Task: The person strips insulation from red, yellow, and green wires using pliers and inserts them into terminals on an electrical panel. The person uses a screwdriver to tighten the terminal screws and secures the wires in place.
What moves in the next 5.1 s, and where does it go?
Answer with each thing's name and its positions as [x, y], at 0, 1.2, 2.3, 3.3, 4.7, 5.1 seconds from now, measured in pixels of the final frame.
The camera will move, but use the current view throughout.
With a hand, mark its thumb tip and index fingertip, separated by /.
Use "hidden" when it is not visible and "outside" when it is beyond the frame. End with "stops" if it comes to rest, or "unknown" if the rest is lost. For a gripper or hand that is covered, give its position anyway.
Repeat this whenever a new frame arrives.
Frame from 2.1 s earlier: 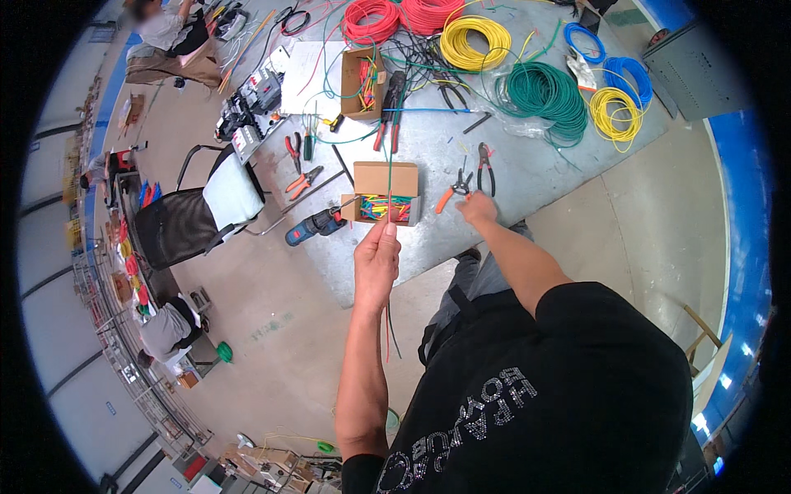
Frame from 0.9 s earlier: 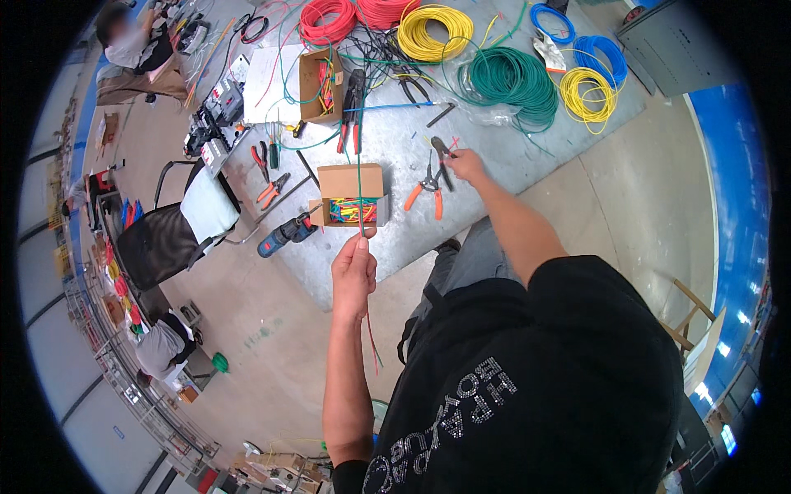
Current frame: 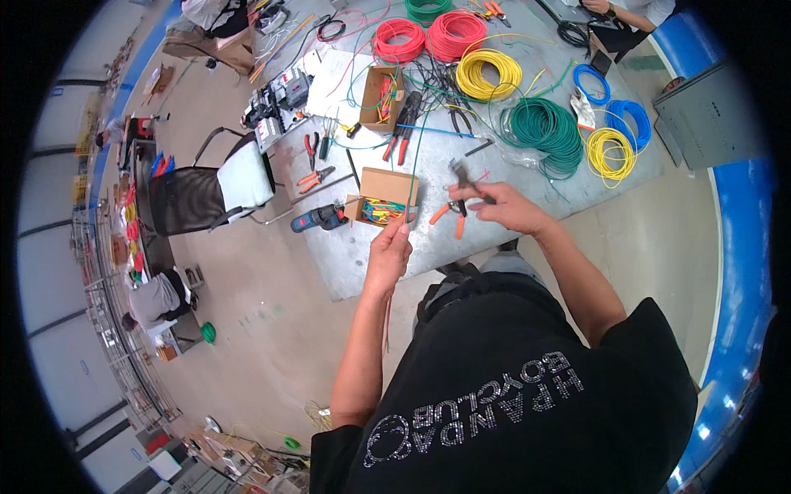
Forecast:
red and green wires: [398, 253] [414, 252] [371, 265] [417, 238] [614, 134] [674, 91]
yellow wire: hidden hidden hidden hidden [644, 121] [675, 66]
dark-handled cutting pliers: [466, 182] [441, 224] [504, 213] [626, 184] [635, 152] [627, 157]
left hand: [406, 224]/[415, 216] [417, 241]/[422, 232] [347, 224]/[357, 223] [419, 235]/[425, 241] [619, 131]/[619, 141] [674, 99]/[674, 110]
right hand: [480, 217]/[453, 200] [444, 246]/[449, 232] [495, 224]/[506, 227] [614, 180]/[614, 186] [623, 147]/[623, 148] [620, 160]/[616, 152]

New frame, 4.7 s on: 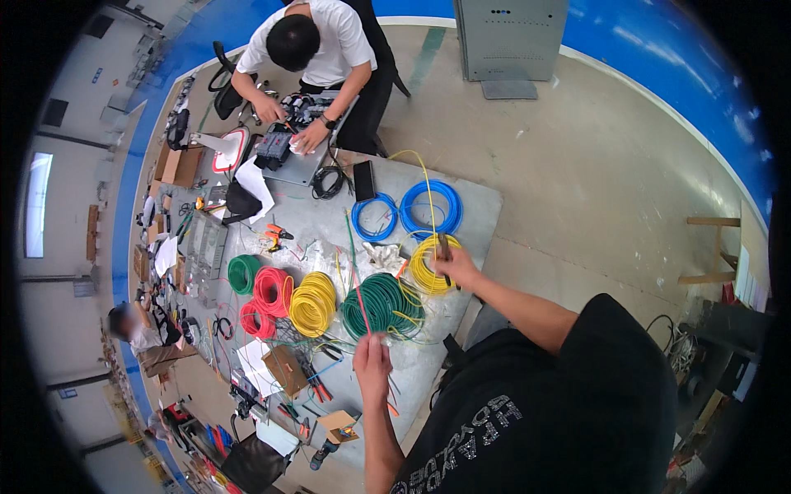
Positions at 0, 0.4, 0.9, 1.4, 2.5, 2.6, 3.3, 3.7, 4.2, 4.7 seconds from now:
red and green wires: [372, 346] [373, 233] [355, 341] [383, 357] [338, 415] [338, 415] [338, 409] [334, 406] [337, 402] [364, 403]
yellow wire: [430, 204] [347, 202] [340, 381] [377, 435] [323, 398] [326, 402] [336, 404] [333, 401] [341, 403] [364, 389]
dark-handled cutting pliers: [445, 253] [420, 309] [310, 310] [353, 386] [385, 429] [390, 434] [385, 424] [387, 418] [402, 420] [385, 362]
left hand: [375, 337]/[385, 339] [379, 247]/[392, 252] [371, 363]/[384, 358] [389, 386]/[397, 377] [327, 411]/[335, 407] [322, 406]/[329, 401] [330, 399]/[337, 392] [331, 402]/[337, 397] [298, 373]/[314, 366] [354, 378]/[374, 388]
right hand: [432, 263]/[434, 260] [415, 321]/[412, 311] [309, 335]/[311, 331] [378, 388]/[370, 390] [360, 391]/[352, 386] [391, 448]/[384, 435] [385, 440]/[383, 425] [383, 436]/[394, 423] [399, 436]/[415, 431] [369, 373]/[382, 375]

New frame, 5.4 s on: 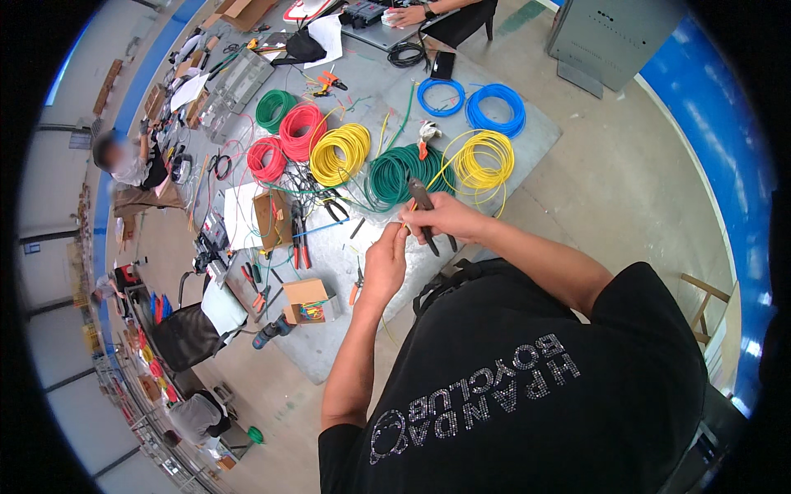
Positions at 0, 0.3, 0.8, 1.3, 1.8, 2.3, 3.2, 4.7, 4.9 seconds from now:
red and green wires: [393, 241] [387, 245] [393, 248] [393, 253] [393, 258] [392, 257] [383, 271] [371, 338] [358, 373]
yellow wire: [398, 228] [392, 231] [399, 235] [400, 236] [401, 237] [400, 236] [384, 260] [371, 336] [354, 368]
dark-handled cutting pliers: [424, 206] [449, 241] [438, 221] [436, 219] [435, 217] [432, 217] [466, 202] [414, 286] [365, 335]
orange-handled wire strippers: [357, 285] [357, 285] [357, 285] [357, 285] [357, 285] [357, 285] [357, 285] [384, 304] [360, 338]
left hand: [404, 230]/[404, 231] [395, 234]/[393, 238] [399, 239]/[396, 245] unknown
right hand: [410, 218]/[415, 226] [446, 260]/[451, 259] [436, 233]/[432, 214] [432, 232]/[432, 214] [434, 230]/[440, 220] [433, 229]/[432, 215] [459, 224]/[471, 222] [412, 305]/[424, 301] [368, 350]/[374, 349]

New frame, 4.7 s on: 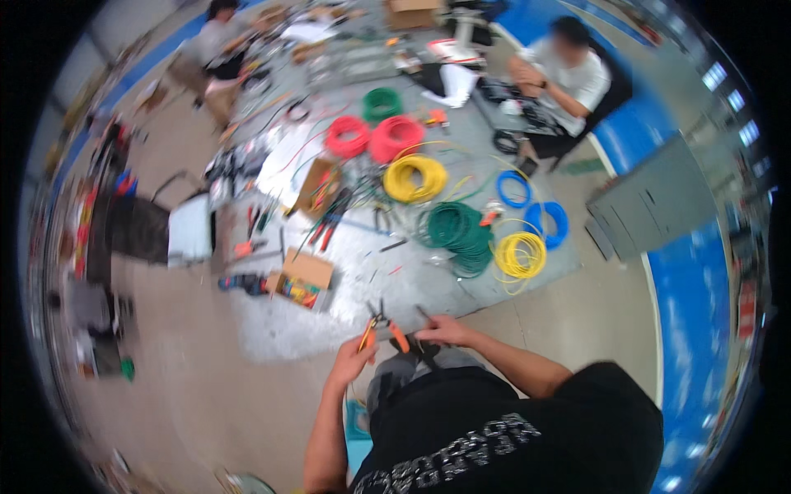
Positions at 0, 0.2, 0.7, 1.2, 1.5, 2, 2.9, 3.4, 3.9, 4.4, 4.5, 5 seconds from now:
red and green wires: [361, 348] [342, 373] [230, 432] [182, 436] [158, 429] [131, 350] [158, 193] [204, 162] [216, 162] [238, 139] [240, 140] [205, 146]
yellow wire: [362, 346] [340, 367] [229, 430] [183, 434] [158, 427] [131, 349] [159, 189] [206, 158] [219, 161] [240, 138] [241, 139] [205, 148]
dark-handled cutting pliers: [429, 321] [371, 339] [307, 360] [257, 340] [256, 342] [237, 307] [266, 247] [255, 227] stops
orange-handled wire strippers: [384, 325] [354, 343] [291, 358] [245, 340] [246, 338] [227, 303] [265, 237] [260, 228] stops
left hand: [376, 347]/[376, 347] [359, 365]/[359, 366] [196, 408]/[202, 407] [156, 419]/[158, 415] [132, 416]/[133, 411] [110, 334]/[112, 331] [153, 163]/[157, 163] [214, 130]/[220, 135] [232, 146]/[234, 154] [250, 120]/[255, 127] [253, 114]/[260, 119] [210, 114]/[216, 115]
right hand: [419, 336]/[427, 339] [366, 355]/[368, 358] [292, 367]/[295, 369] [244, 346]/[248, 349] [244, 341]/[245, 344] [227, 303]/[227, 308] [260, 237]/[262, 244] [199, 172]/[200, 175] [214, 162]/[211, 164] [232, 147]/[227, 152] [232, 150]/[228, 157] [200, 175]/[201, 180]

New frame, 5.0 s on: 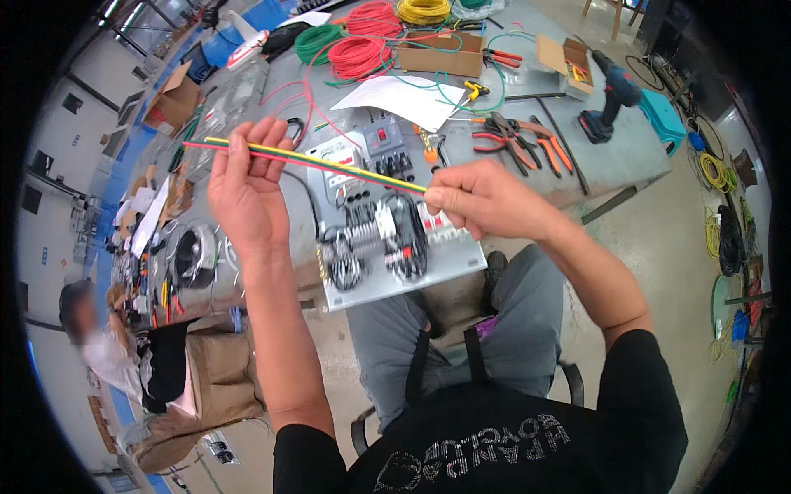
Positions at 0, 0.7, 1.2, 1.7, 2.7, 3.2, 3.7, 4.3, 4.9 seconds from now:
red and green wires: [334, 169] [331, 324] [353, 259] [395, 233] [389, 242] [390, 277] [418, 211] [389, 265] [404, 281]
yellow wire: [340, 165] [340, 324] [362, 259] [501, 215] [485, 219] [580, 129] [513, 196] [483, 225] [504, 252]
left hand: [233, 140]/[249, 125] [221, 296]/[237, 264] [374, 285]/[394, 268] [419, 299]/[430, 298] [434, 325]/[433, 330] [425, 346]/[421, 351] [452, 310]/[461, 309] [440, 340]/[448, 342] [445, 360]/[452, 361]
right hand: [430, 195]/[440, 216] [485, 352]/[483, 361] [431, 345]/[428, 344] [447, 307]/[438, 303] [466, 257]/[471, 274] [596, 98]/[591, 113] [516, 196]/[508, 209] [463, 281]/[461, 265] [543, 146]/[532, 153]

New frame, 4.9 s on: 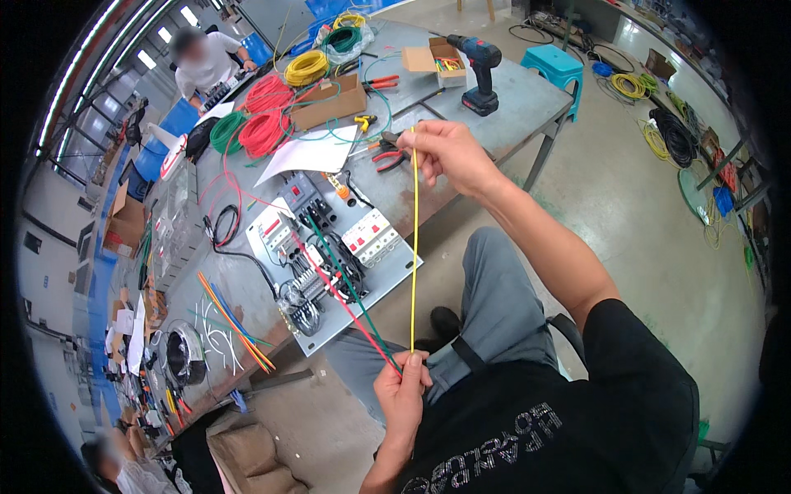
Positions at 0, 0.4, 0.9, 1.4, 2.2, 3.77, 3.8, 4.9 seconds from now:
red and green wires: [349, 300] [336, 278] [337, 279] [358, 297] [372, 291] [385, 318] [386, 317] [392, 318]
yellow wire: [415, 237] [380, 227] [376, 219] [401, 236] [364, 251] [393, 202] [394, 199] [420, 169]
left hand: [415, 357]/[424, 357] [392, 331]/[412, 327] [397, 330]/[409, 330] [411, 352]/[422, 352] [380, 328]/[417, 328] [403, 351]/[417, 361] [404, 353]/[419, 363] [411, 369]/[423, 371]
right hand: [408, 136]/[404, 146] [385, 288]/[380, 287] [387, 304]/[381, 293] [395, 210]/[387, 202] [374, 292]/[375, 293] [383, 244]/[378, 240] [385, 235]/[381, 231] [402, 193]/[395, 192]

